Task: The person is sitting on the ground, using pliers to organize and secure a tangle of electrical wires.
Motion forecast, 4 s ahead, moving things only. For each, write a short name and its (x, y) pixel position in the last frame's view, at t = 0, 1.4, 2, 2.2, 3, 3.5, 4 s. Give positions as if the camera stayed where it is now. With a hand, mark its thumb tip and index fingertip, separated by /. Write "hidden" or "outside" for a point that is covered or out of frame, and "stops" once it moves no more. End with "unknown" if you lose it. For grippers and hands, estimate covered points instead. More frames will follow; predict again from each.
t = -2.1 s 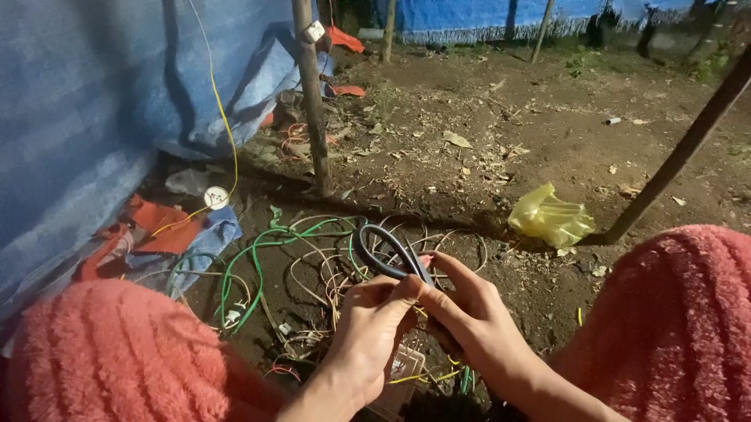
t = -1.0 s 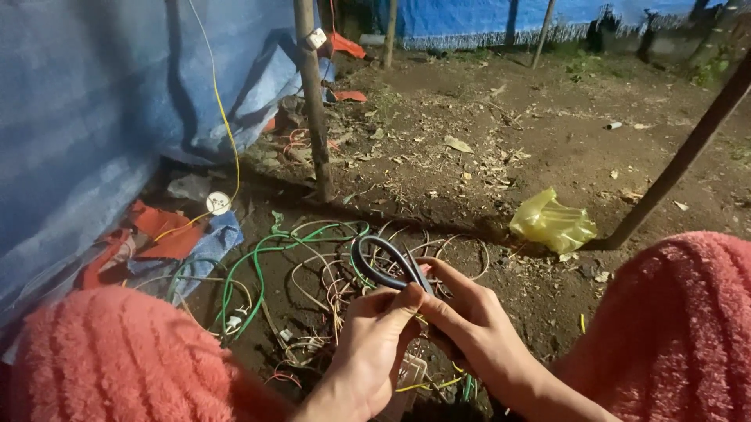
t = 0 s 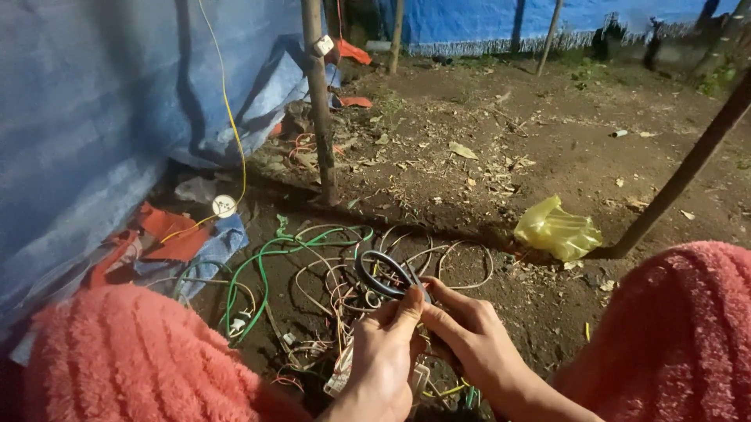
folded black cable: (407, 287) (404, 288) (401, 296) (400, 294) (397, 300) (397, 299) (401, 286)
left hand: (419, 289)/(433, 312) (414, 291)/(427, 317) (412, 295)/(429, 320) (411, 292)/(427, 316) (412, 303)/(421, 324) (410, 298)/(409, 336) (412, 296)/(417, 300)
right hand: (422, 308)/(427, 279) (424, 308)/(417, 285) (418, 310)/(422, 276) (416, 310)/(415, 281) (420, 317)/(415, 292) (417, 317)/(404, 325) (428, 307)/(427, 281)

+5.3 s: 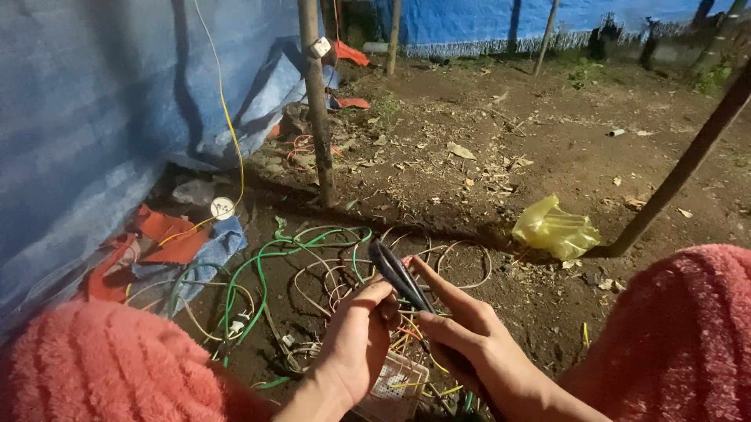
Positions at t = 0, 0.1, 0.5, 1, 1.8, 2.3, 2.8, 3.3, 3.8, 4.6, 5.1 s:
folded black cable: (413, 295) (413, 295) (413, 296) (400, 310) (400, 309) (396, 313) (400, 311) (399, 312) (399, 304) (393, 311) (393, 310)
left hand: (386, 279)/(399, 280) (390, 277)/(401, 280) (383, 285)/(380, 306) (387, 290)/(403, 297) (394, 299)/(406, 299) (387, 289)/(403, 309) (392, 292)/(414, 302) (389, 290)/(418, 306) (404, 305)/(418, 308) (403, 290)/(411, 327) (400, 294)/(402, 328)
right hand: (421, 316)/(411, 259) (423, 315)/(414, 258) (423, 315)/(423, 255) (412, 329)/(399, 284) (414, 325)/(394, 289) (414, 332)/(393, 295) (415, 330)/(429, 278) (413, 332)/(423, 286) (416, 308)/(399, 294) (412, 314)/(408, 307) (414, 316)/(406, 310)

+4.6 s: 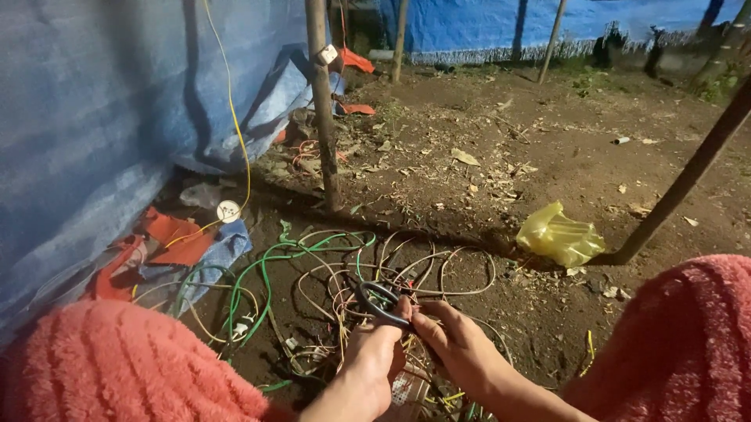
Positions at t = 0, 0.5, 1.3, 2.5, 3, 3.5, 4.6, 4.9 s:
left hand: (406, 296)/(414, 334) (404, 301)/(405, 335) (393, 297)/(419, 313) (396, 297)/(405, 324) (393, 294)/(421, 316) (399, 307)/(406, 325) (407, 305)/(412, 337) (405, 306)/(416, 328)
right hand: (416, 321)/(411, 313) (418, 322)/(409, 316) (414, 340)/(405, 302) (415, 339)/(409, 304) (417, 332)/(411, 294) (420, 334)/(418, 299) (422, 336)/(416, 317) (422, 334)/(416, 315)

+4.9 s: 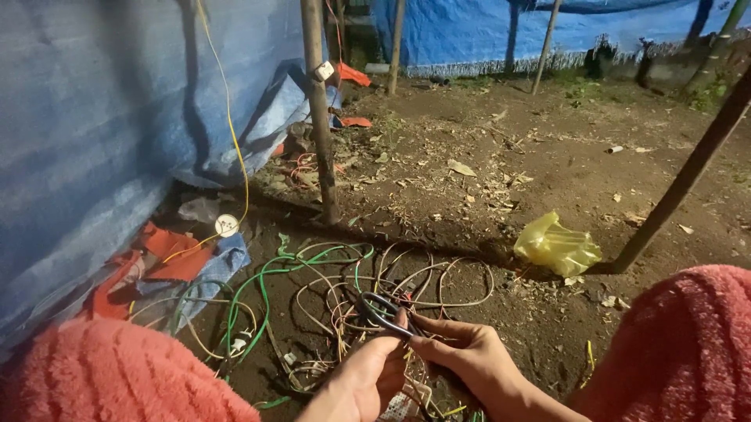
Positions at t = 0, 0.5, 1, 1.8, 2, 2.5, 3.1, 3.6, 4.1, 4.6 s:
right hand: (419, 347)/(413, 327) (420, 336)/(407, 307) (415, 341)/(405, 314) (419, 334)/(413, 300) (417, 338)/(411, 304) (416, 340)/(406, 315) (416, 345)/(405, 321) (418, 345)/(404, 317) (419, 343)/(409, 303) (416, 350)/(405, 319)

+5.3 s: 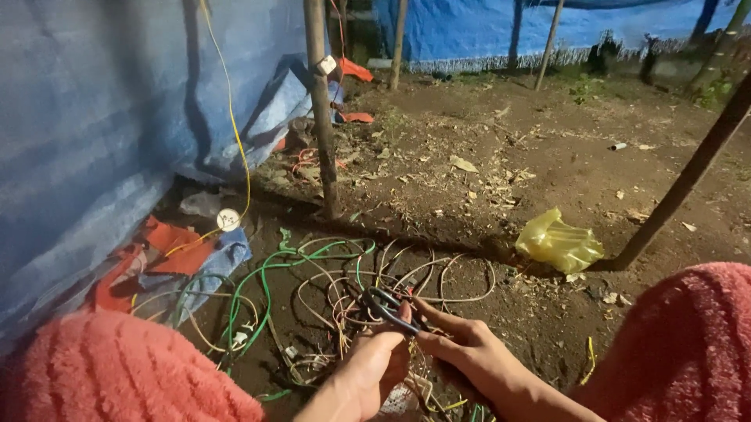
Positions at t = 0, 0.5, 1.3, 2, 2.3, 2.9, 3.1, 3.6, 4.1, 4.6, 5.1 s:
folded black cable: (404, 321) (397, 320) (396, 322) (396, 327) (397, 326) (395, 330) (394, 333) (397, 326) (401, 317) (408, 309) (407, 309)
left hand: (407, 305)/(415, 339) (404, 305)/(417, 327) (408, 308)/(414, 335) (410, 318)/(405, 344) (409, 322)/(403, 344) (410, 322)/(413, 340) (407, 324)/(411, 344) (408, 318)/(413, 329) (403, 319)/(420, 322) (409, 313)/(421, 312) (410, 304)/(413, 329)
right hand: (421, 339)/(412, 301) (417, 338)/(406, 314) (417, 338)/(409, 310) (417, 344)/(410, 335) (417, 340)/(414, 321) (418, 348)/(408, 332) (418, 352)/(410, 332) (417, 345)/(409, 319) (420, 335)/(407, 309) (421, 323)/(424, 287) (422, 324)/(415, 282)

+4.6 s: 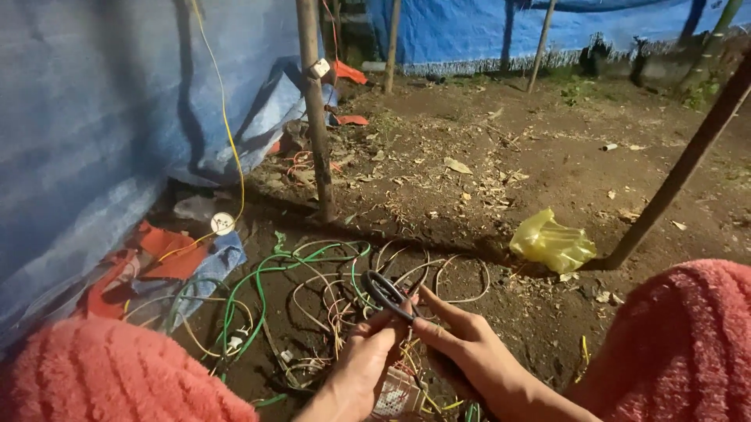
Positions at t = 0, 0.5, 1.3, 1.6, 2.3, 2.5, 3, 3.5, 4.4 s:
folded black cable: (404, 311) (403, 311) (403, 313) (405, 309) (407, 321) (435, 314) (448, 319) (451, 317) (477, 315)
thin tie wire: hidden hidden hidden hidden hidden hidden (409, 318) (426, 332) (430, 315)
left hand: (405, 314)/(417, 313) (406, 306)/(409, 331) (409, 306)/(416, 328) (405, 307)/(406, 313) (396, 320)/(408, 313) (392, 318)/(401, 296) (388, 323)/(404, 320) (418, 337)/(426, 346) (420, 321)/(423, 323)
right hand: (417, 324)/(420, 289) (417, 326)/(411, 284) (417, 329)/(412, 285) (416, 327)/(412, 284) (420, 331)/(424, 302) (440, 306)/(421, 316) (453, 299)/(453, 341) (441, 336)/(444, 342) (453, 313)/(446, 296)

